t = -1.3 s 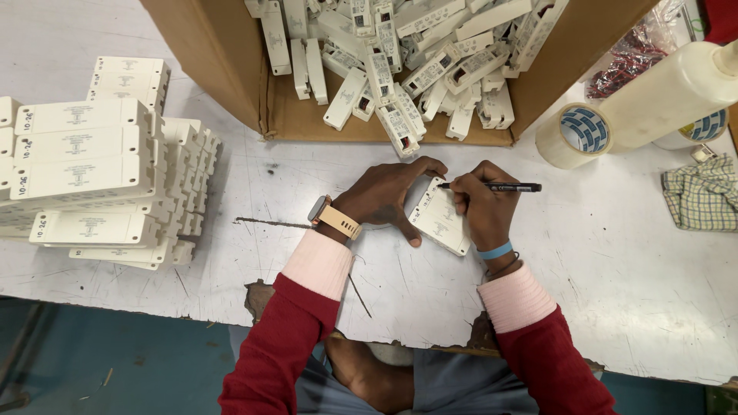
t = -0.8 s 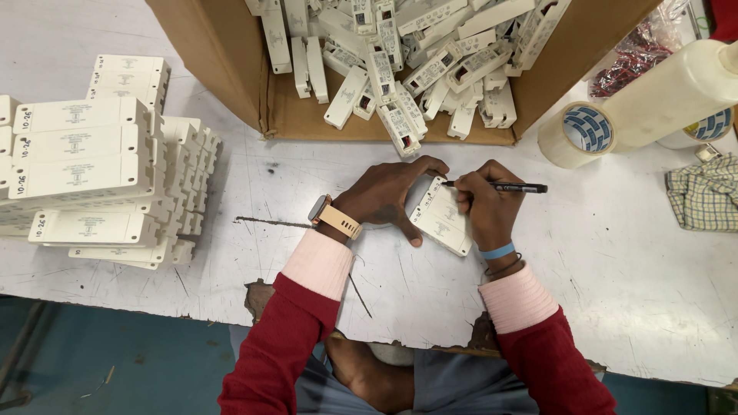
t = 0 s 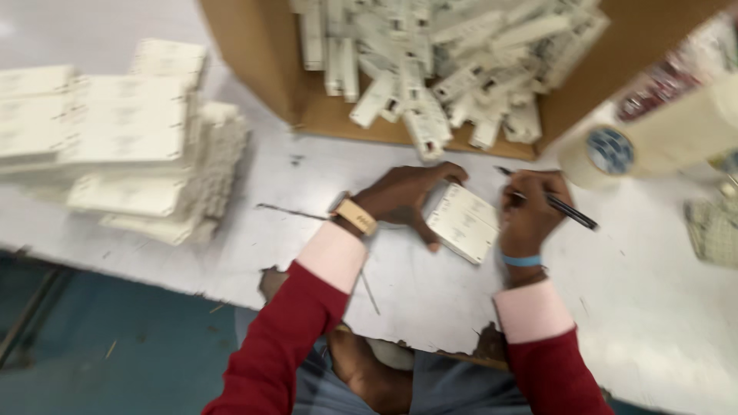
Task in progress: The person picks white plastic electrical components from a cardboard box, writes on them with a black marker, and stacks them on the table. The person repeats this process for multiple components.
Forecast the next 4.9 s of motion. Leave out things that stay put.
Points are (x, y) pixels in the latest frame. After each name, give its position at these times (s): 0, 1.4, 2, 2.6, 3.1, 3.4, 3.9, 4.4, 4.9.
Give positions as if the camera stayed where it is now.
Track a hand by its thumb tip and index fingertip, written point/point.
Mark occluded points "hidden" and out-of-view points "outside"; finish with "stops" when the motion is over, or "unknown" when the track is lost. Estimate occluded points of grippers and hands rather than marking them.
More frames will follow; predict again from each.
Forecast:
black marker: (551, 199) (531, 187) (534, 187) (517, 180) (558, 175) (550, 179) (513, 180) (489, 190) (494, 183)
bunch of white plastic components: (464, 221) hidden (64, 98) stops
white plastic component: hidden hidden hidden (444, 170) (440, 168) (447, 174) (444, 210) (459, 188) (463, 180)
white plastic component: hidden hidden hidden (467, 169) (504, 162) (502, 162) (460, 183) (469, 173) (475, 165)
white plastic component: hidden hidden hidden hidden hidden hidden hidden (380, 94) (379, 188)
right hand: (527, 176)/(524, 186) (516, 154)/(507, 163) (525, 155)/(505, 164) (467, 172)/(492, 151) (516, 164)/(539, 147) (507, 167)/(531, 152) (463, 194)/(483, 164) (452, 205)/(471, 168) (457, 196)/(484, 163)

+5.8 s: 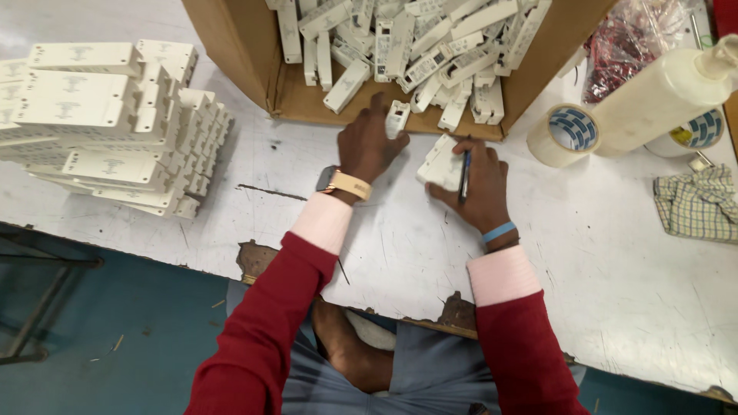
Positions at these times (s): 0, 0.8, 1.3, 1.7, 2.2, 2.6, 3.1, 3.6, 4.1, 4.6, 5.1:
black marker: (465, 174) (447, 178) (449, 178) (451, 179) (476, 172) (474, 169) (476, 193) (443, 195) stops
white plastic component: (447, 164) (429, 165) (428, 168) (428, 177) (428, 180) (425, 178) (423, 189) (427, 186) stops
white plastic component: (457, 150) (437, 151) (436, 153) (434, 160) (433, 163) (430, 161) (428, 170) (434, 169) stops
white plastic component: (438, 179) (421, 179) (419, 182) (422, 194) (422, 195) (418, 193) (415, 203) (416, 198) stops
white plastic component: (394, 123) (397, 198) (412, 214) (415, 208) (407, 198) (398, 187) (379, 193) (372, 186) stops
left hand: (406, 135)/(381, 92) (398, 217)/(395, 180) (409, 232)/(399, 192) (408, 227)/(393, 161) (390, 231)/(420, 137) (388, 231)/(424, 137) (385, 227)/(418, 155) stops
right hand: (426, 189)/(456, 152) (408, 187)/(438, 159) (416, 179)/(439, 159) (416, 184)/(437, 160) (470, 152)/(467, 144) (478, 151)/(462, 144) (456, 156)/(437, 164) (413, 198)/(412, 198) (416, 198)/(415, 205) stops

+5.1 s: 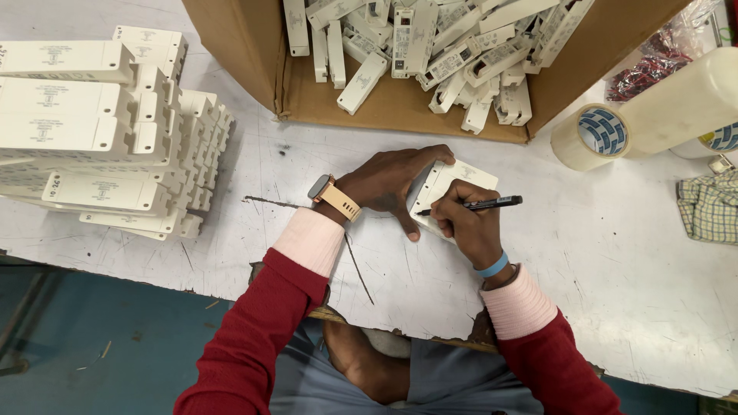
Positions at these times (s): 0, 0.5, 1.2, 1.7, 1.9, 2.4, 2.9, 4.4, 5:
black marker: (473, 205) (478, 204) (476, 204) (478, 204) (476, 205) (484, 197) (486, 194) (487, 190) (495, 188)
right hand: (442, 205)/(443, 214) (446, 201)/(447, 209) (446, 198)/(449, 209) (447, 201)/(448, 210) (445, 202)/(446, 211) (454, 190)/(454, 201) (454, 188)/(456, 199) (456, 183)/(458, 195) (462, 180)/(467, 191)

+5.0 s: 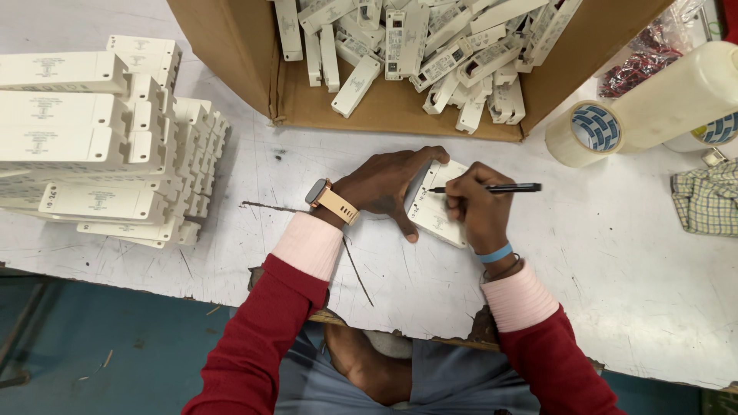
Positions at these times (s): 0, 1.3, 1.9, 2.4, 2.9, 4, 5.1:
black marker: (488, 188) (486, 179) (485, 178) (486, 178) (496, 177) (492, 165) (496, 163)
left hand: (407, 244)/(441, 160) (410, 245)/(443, 160) (408, 244)/(442, 159) (408, 244)/(442, 160) (407, 245)/(439, 152) stops
right hand: (455, 181)/(459, 192) (454, 172)/(458, 185) (454, 170)/(459, 183) (457, 170)/(460, 182) (465, 167)/(467, 177) (463, 159)/(464, 170) (466, 155)/(469, 167)

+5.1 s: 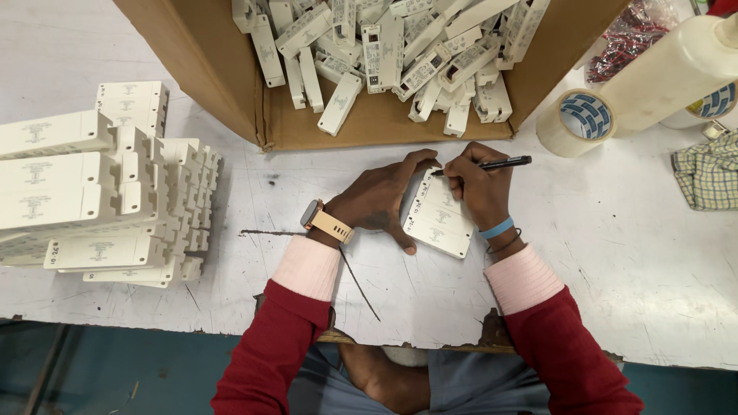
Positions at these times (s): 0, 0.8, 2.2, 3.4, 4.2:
black marker: (484, 166) (485, 165) (451, 182) (456, 182) (468, 179)
white plastic component: (444, 205) (441, 206) hidden hidden (217, 190)
white plastic component: (452, 184) (447, 186) (262, 159) hidden (220, 169)
white plastic component: (438, 221) (436, 223) hidden hidden (211, 209)
white plastic component: (434, 239) (432, 240) (271, 222) hidden (205, 228)
left hand: (406, 257)/(429, 155) (404, 256)/(428, 155) (342, 197)/(303, 178) (254, 199)/(246, 189) (340, 95)/(270, 49)
right hand: (453, 162)/(457, 173) (453, 160)/(457, 172) (421, 157)/(413, 165) (423, 158)/(416, 168) (439, 151)/(425, 166)

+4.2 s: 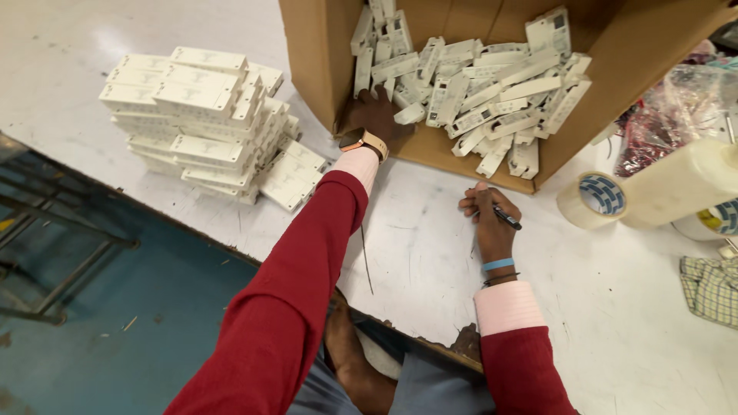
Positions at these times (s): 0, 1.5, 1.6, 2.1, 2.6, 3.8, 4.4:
black marker: (499, 212) (530, 198) (530, 199) (504, 210) (505, 205) (565, 209) (513, 212)
white plastic component: hidden (455, 245) (455, 245) (455, 245) (455, 245) (513, 220) (490, 208)
white plastic component: hidden (442, 189) (442, 186) (436, 180) (448, 196) (456, 206) (457, 213)
white plastic component: hidden (486, 192) (487, 192) (473, 201) (463, 205) (472, 209) (474, 211)
left hand: (417, 127)/(379, 82) (439, 184)/(441, 168) (446, 192)/(441, 176) (441, 192)/(430, 177) (448, 202)/(455, 184) (456, 200)/(468, 194) (464, 207)/(467, 187)
right hand: (482, 182)/(467, 194) (494, 195)/(507, 178) (494, 195)/(508, 179) (475, 211)/(480, 194) (475, 206)/(477, 192) (521, 207)/(548, 189) (486, 199)/(507, 192)

